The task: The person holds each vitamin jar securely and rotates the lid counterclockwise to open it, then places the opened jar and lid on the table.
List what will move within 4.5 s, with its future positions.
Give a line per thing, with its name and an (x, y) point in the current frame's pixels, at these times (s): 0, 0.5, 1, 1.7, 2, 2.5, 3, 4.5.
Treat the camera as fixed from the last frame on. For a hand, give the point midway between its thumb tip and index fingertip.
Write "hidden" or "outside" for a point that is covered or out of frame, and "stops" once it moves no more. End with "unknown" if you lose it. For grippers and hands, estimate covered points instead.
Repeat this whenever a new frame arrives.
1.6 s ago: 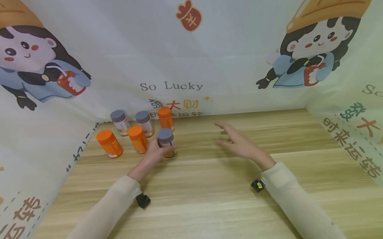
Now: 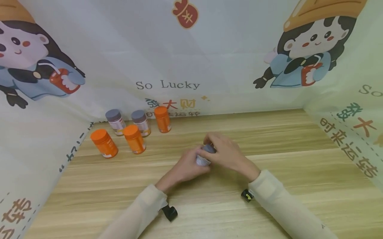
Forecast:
right hand: (196, 146) (201, 151) (203, 152) (202, 153) (201, 152) (204, 154) (203, 154) (206, 155)

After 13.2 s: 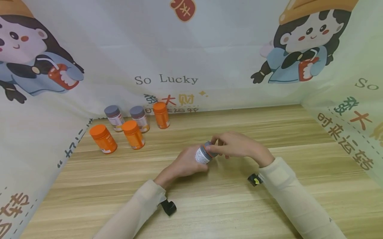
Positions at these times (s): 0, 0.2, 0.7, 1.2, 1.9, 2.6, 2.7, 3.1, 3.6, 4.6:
clear vitamin jar with white label: (202, 156) (201, 156) (202, 156) (202, 155) (208, 146) (236, 129) (239, 129) (247, 126) stops
gray lid with orange inside: (209, 149) (210, 149) (210, 148) (210, 148) (224, 136) (261, 115) (264, 115) (272, 112) (271, 119) (263, 131)
left hand: (202, 158) (202, 158) (202, 158) (202, 158) (213, 144) (237, 123) (239, 123) (245, 122) (234, 123) (204, 139)
right hand: (203, 147) (202, 146) (203, 147) (203, 147) (215, 136) (248, 114) (251, 114) (258, 112) (258, 118) (251, 130)

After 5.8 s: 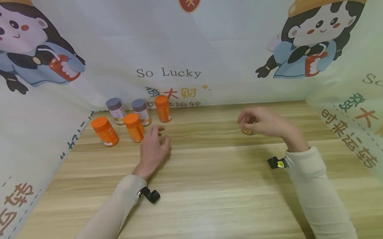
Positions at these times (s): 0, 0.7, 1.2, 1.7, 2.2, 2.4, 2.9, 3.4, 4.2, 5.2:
clear vitamin jar with white label: (248, 127) (252, 119) stops
orange vitamin jar: (134, 127) (134, 126) (140, 127) (162, 130) (189, 138) (198, 143) (203, 147) stops
left hand: (163, 132) (136, 123) (143, 126) (164, 131) (189, 139) (200, 143) (201, 148) stops
right hand: (232, 125) (225, 130) (221, 134) (220, 135) (213, 132) (208, 133) (202, 144) (202, 145) (202, 147) (205, 144)

